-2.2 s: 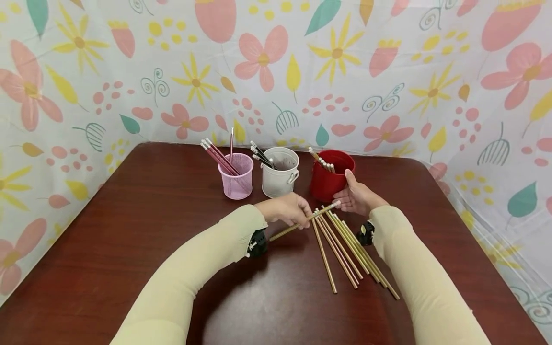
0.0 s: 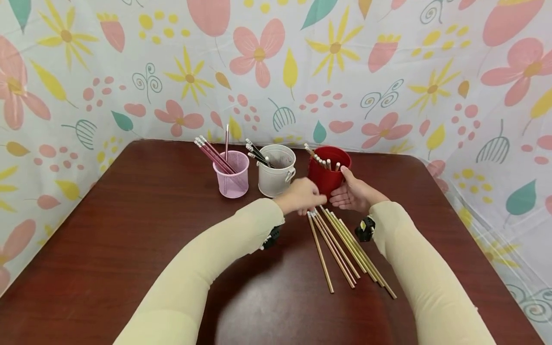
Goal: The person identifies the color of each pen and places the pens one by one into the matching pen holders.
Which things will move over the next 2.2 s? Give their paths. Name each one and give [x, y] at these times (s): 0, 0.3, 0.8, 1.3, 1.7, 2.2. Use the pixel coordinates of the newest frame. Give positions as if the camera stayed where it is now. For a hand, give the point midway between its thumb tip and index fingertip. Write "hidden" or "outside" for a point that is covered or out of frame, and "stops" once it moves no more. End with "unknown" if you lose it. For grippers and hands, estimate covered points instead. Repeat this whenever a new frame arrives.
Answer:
gold pencil with white eraser: [321, 253] [322, 254] [305, 254] [303, 221] [258, 165] [211, 117]
left hand: [329, 202] [323, 230] [315, 238] [314, 214] [267, 160] [222, 114]

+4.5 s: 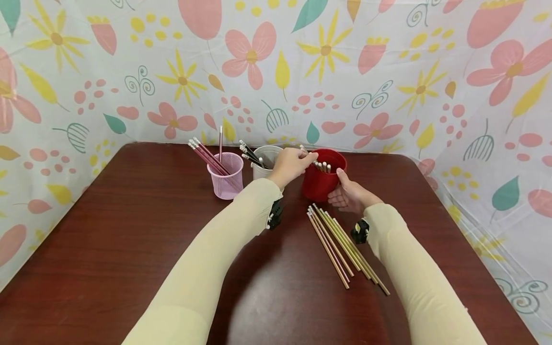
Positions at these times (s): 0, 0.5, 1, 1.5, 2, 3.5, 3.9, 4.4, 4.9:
pink pencil with white eraser: [329, 245] [329, 245] [329, 245] [315, 254] [302, 222] [211, 155] [211, 158] hidden hidden
gold pencil with white eraser: [327, 250] [327, 250] [328, 256] [309, 267] [291, 257] stops
left hand: [323, 160] [326, 214] [331, 229] [326, 236] [314, 210] [217, 155] [216, 163] [230, 181] [226, 185]
right hand: [343, 184] [342, 184] [343, 185] [342, 184] [342, 184] [342, 183] [342, 184] [343, 185] [340, 200]

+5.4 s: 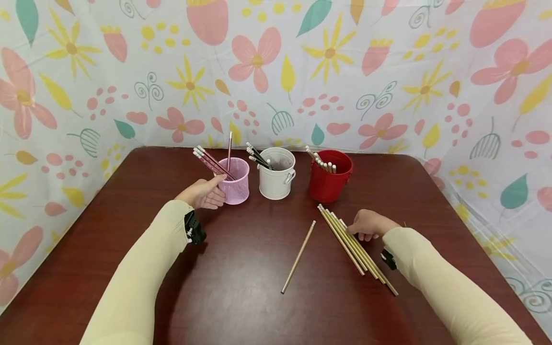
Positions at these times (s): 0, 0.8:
gold pencil with white eraser: [368, 257] [368, 239]
right hand: [360, 235] [363, 215]

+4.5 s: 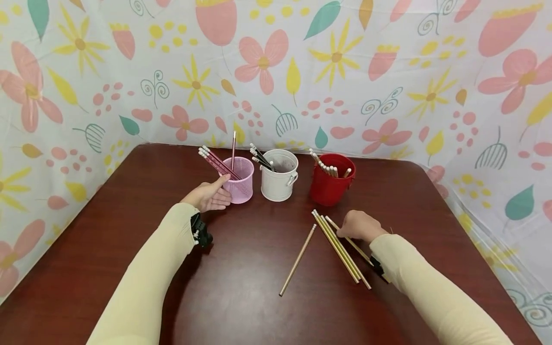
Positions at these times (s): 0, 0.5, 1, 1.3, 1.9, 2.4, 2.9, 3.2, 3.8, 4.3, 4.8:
gold pencil with white eraser: [356, 248] [348, 193] [345, 142] [346, 142] [344, 162] [336, 166] hidden hidden hidden hidden hidden
gold pencil with white eraser: [346, 252] [346, 252] [346, 252] [346, 252] [346, 252] [346, 252] [346, 252] [346, 252] [343, 252] [342, 242] [348, 208]
right hand: [354, 233] [354, 186] [355, 134] [355, 135] [356, 161] [345, 171] [347, 158] [351, 195] [343, 239] [343, 231] [352, 202]

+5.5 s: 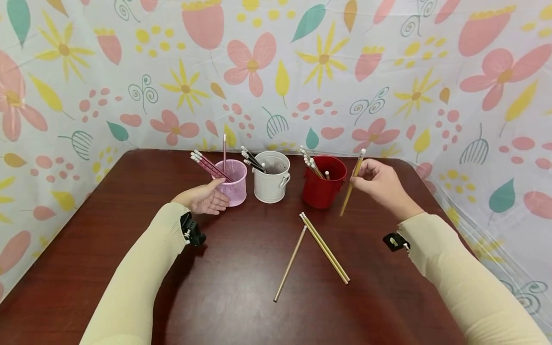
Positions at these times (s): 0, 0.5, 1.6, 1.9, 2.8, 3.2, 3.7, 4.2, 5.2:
gold pencil with white eraser: [352, 182] [360, 142] [337, 166] [330, 173] hidden hidden hidden hidden hidden
gold pencil with white eraser: [326, 246] [326, 246] [326, 246] [326, 246] [326, 246] [326, 246] [324, 249] [328, 237] [355, 199]
right hand: [363, 179] [370, 138] [347, 166] [342, 175] [336, 201] [331, 237] [327, 238] [328, 230] [359, 197]

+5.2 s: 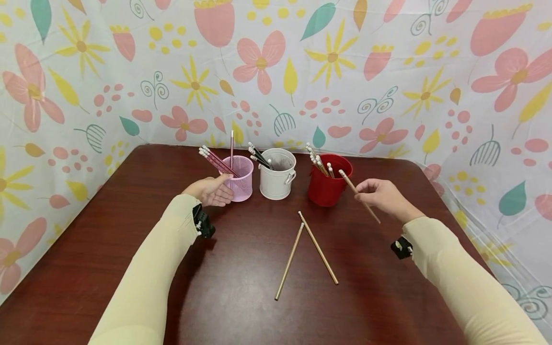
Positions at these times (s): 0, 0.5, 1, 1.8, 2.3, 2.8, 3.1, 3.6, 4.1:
gold pencil with white eraser: [360, 196] [365, 181] [369, 165] [357, 142] [337, 152] [339, 164] [336, 165] [331, 165] [328, 166]
right hand: [364, 196] [372, 181] [377, 163] [364, 139] [346, 151] [347, 166] [345, 168] [340, 171] [339, 170]

